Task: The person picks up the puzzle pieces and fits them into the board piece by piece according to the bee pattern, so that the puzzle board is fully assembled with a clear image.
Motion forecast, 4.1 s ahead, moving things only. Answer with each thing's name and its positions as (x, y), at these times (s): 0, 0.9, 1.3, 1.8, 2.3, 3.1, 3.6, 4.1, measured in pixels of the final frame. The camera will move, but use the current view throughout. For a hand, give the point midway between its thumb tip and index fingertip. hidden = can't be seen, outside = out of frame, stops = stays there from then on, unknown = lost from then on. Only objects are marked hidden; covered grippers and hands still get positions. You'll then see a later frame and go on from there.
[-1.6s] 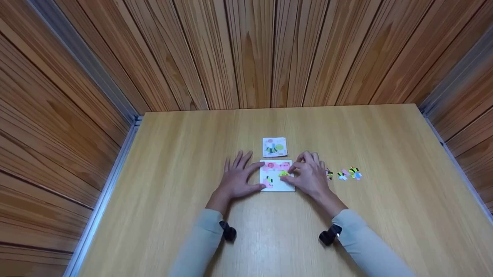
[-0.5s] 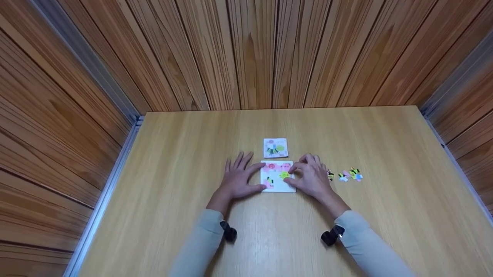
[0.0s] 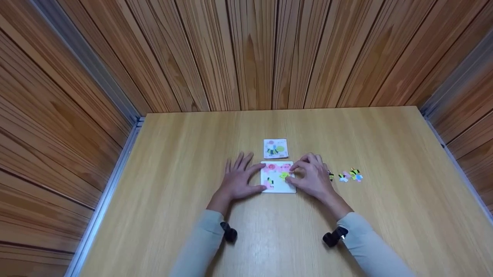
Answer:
pink corner puzzle piece with yellow patch: hidden (308, 161) (308, 161) (308, 161) (308, 164) (307, 172) (307, 173) (303, 176)
right hand: (292, 176) (324, 172) (325, 169) (315, 164) (314, 165) (311, 173) (313, 175) (308, 179)

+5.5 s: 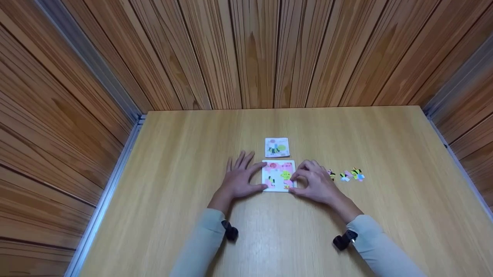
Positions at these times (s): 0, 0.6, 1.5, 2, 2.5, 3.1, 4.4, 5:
right hand: (294, 186) (293, 184) (293, 184) (292, 184) (293, 184) (295, 183) (331, 181) (332, 179)

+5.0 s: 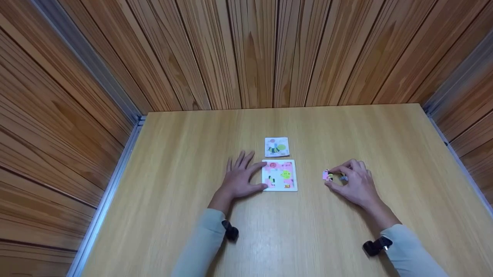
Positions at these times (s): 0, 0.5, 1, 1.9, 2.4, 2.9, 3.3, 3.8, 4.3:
pink puzzle piece with bee belly and legs: (328, 176) (326, 178) (326, 178) (323, 176) (312, 177) (300, 178) (290, 179) (282, 182) (281, 182)
right hand: (332, 178) (331, 179) (332, 181) (328, 179) (317, 179) (306, 180) (296, 182) (287, 184) (285, 185)

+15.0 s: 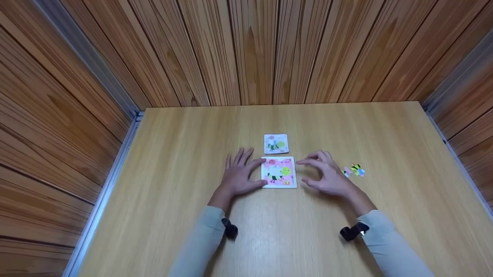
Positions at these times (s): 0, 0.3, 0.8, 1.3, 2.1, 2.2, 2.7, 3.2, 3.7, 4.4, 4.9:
puzzle piece with bee tail, blue wing and pink edge: (347, 172) (347, 172) (347, 172) (344, 173) (337, 177) (336, 176) (337, 175) (335, 176) (335, 175) (327, 171) (311, 172)
right hand: (303, 172) (317, 169) (336, 172) (349, 175) (341, 176) (341, 175) (344, 180) (342, 179) (341, 178) (332, 174) (316, 175)

